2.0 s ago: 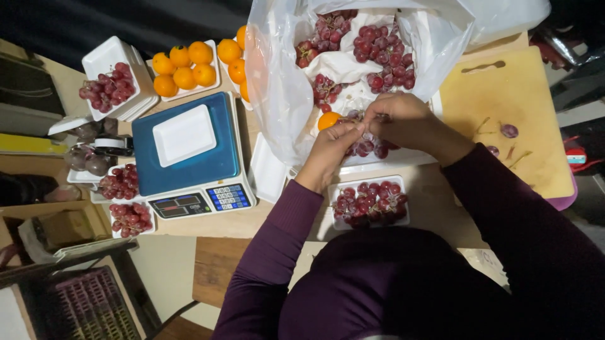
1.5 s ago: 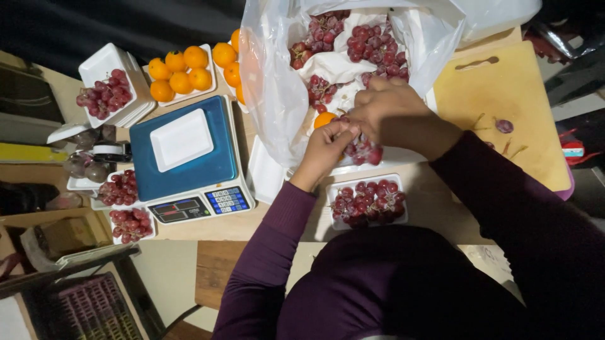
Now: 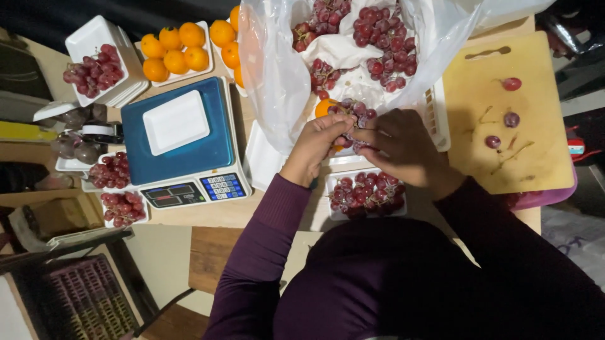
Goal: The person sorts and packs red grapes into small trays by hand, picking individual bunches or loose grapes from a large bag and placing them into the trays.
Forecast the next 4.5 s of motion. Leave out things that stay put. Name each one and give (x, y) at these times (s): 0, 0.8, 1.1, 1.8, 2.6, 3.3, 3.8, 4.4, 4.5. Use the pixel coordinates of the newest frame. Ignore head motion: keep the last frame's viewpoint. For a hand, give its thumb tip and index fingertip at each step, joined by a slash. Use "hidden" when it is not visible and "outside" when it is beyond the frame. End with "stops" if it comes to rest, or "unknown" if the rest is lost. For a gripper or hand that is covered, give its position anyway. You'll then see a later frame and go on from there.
large red grape bunch: (354, 123) (351, 132) (351, 131) (358, 134) (355, 145) (341, 133) (336, 130) (319, 154) (317, 155)
loose bright red grape: (511, 84) (502, 91) (500, 92) (504, 116) (509, 144) stops
left hand: (350, 122)/(353, 119) (343, 130)/(345, 125) (341, 132)/(343, 127) (351, 130)/(356, 129) (363, 136)/(366, 136) (325, 122)/(331, 125) (324, 117)/(335, 121) (326, 127)/(329, 134) (322, 129)/(324, 137)
right hand: (360, 147)/(354, 137) (511, 75)/(499, 62) (500, 94)/(492, 84) (479, 112)/(478, 105) (359, 131)/(363, 133) (491, 111)/(493, 116) (439, 100)/(441, 99) (330, 130)/(327, 120) (326, 135)/(327, 127)

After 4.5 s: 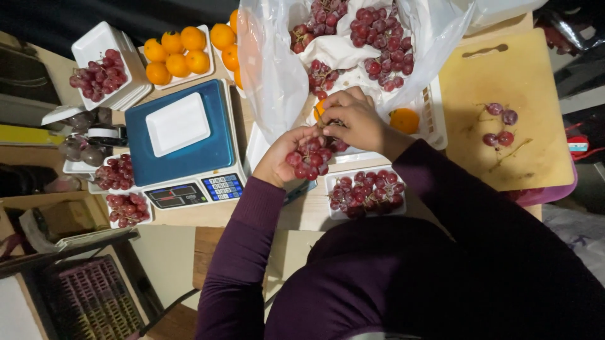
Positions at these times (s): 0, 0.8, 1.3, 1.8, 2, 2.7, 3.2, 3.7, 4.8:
large red grape bunch: (316, 154) (338, 132) hidden hidden hidden (340, 130) (340, 130) (346, 132) (322, 134)
small red grape cluster: hidden (275, 143) (308, 126) (286, 123) (284, 123) (185, 120) (178, 131) stops
left hand: (319, 127)/(321, 135) (260, 108)/(269, 109) (271, 91)/(276, 94) (244, 94)/(257, 100) (240, 97)/(253, 101) (168, 116)/(171, 115) (147, 116)/(128, 109) (343, 151)/(342, 147) (289, 105)/(300, 118)
right hand: (324, 133)/(324, 125) (333, 121)/(335, 89) (334, 99)/(313, 152) (326, 99)/(289, 138) (324, 102)/(283, 131) (468, 119)/(452, 110) (451, 131)/(438, 124) (409, 135)/(402, 132) (346, 93)/(334, 79)

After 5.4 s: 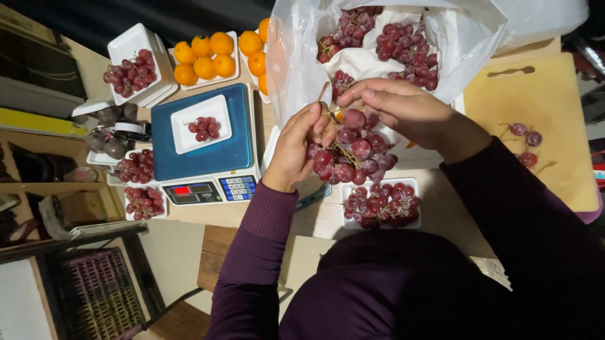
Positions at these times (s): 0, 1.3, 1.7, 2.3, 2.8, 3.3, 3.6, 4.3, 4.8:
large red grape bunch: (353, 151) (348, 158) (344, 162) (344, 179) (347, 171) (341, 163) (349, 170) (354, 181) (348, 184)
small dark grape: hidden hidden hidden hidden (375, 118) (432, 129) (460, 134) (513, 143) (513, 143)
left hand: (316, 107)/(318, 130) (310, 108)/(308, 134) (310, 114)/(308, 139) (315, 123)/(305, 148) (322, 123)/(316, 148) (309, 119)/(305, 144) (309, 115)/(305, 142) (317, 120)/(308, 146) (301, 124)/(293, 151)
right hand: (371, 92)/(349, 102) (360, 131)/(343, 107) (359, 137)/(341, 126) (349, 145)/(338, 147) (366, 127)/(369, 122) (433, 108)/(427, 100) (506, 147)/(513, 140) (388, 152)/(378, 127) (366, 143)/(345, 142)

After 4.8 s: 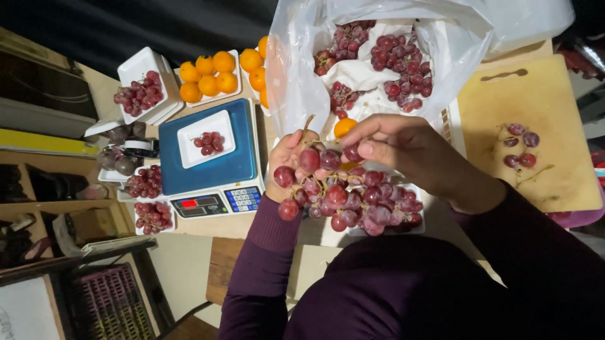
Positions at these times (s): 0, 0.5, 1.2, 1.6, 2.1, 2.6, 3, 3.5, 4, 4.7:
large red grape bunch: (348, 189) (344, 194) (342, 204) (336, 225) (317, 209) (289, 244) (256, 289) (219, 271) (208, 256) (197, 249)
tiny red grape sprig: hidden hidden hidden hidden hidden hidden hidden (250, 224) (239, 211) (149, 204)
left hand: (300, 133)/(293, 159) (312, 135)/(303, 161) (328, 155)/(321, 182) (330, 165)/(317, 190) (303, 155)/(296, 182) (276, 207)/(265, 226) (228, 257)/(221, 278) (181, 233)/(196, 247) (192, 215)/(181, 235) (180, 212)/(170, 225)
right hand: (360, 148)/(341, 148) (351, 148)/(343, 138) (337, 153)/(335, 149) (334, 177)/(341, 192) (309, 175)/(317, 179) (287, 207)/(284, 212) (278, 222)/(278, 228) (226, 221)/(229, 230) (218, 213)/(226, 210) (157, 219)/(114, 201)

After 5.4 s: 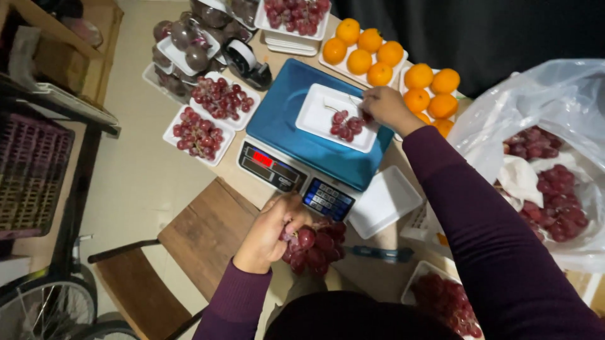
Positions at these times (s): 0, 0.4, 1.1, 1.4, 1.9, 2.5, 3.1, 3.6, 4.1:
large red grape bunch: (314, 246) (408, 228) (604, 253) outside (558, 252) (554, 258) (551, 285) (533, 277) (540, 285)
left hand: (300, 195)/(291, 213) (384, 173)/(370, 198) (527, 191)/(554, 201) (530, 186)/(569, 193) (536, 192)/(558, 196) (529, 203)/(549, 211) (550, 220)/(589, 249) (505, 223)/(535, 227) (498, 217)/(507, 213)
right hand: (364, 102)/(361, 97) (445, 190)/(409, 185) outside outside outside (597, 281)/(603, 265) (553, 279)/(562, 264) (569, 264)/(572, 259) (571, 262)/(570, 257)

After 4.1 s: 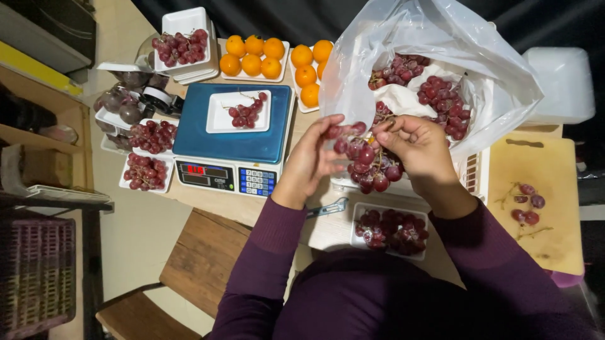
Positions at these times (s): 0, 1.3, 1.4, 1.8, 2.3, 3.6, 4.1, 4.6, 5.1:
large red grape bunch: (369, 159) (401, 186) (419, 206) (512, 248) outside outside outside (459, 192) (396, 172)
left hand: (326, 123)/(344, 119) (386, 156)/(387, 156) (401, 174)/(399, 168) (520, 229)/(510, 227) outside/(594, 266) (554, 252)/(538, 230) outside (448, 154)/(455, 160) (389, 142)/(393, 149)
right hand: (378, 130)/(378, 127) (403, 163)/(395, 157) (411, 172)/(412, 166) (525, 235)/(517, 234) (604, 291)/(597, 281) outside (603, 237)/outside (455, 164)/(466, 149) (394, 148)/(394, 137)

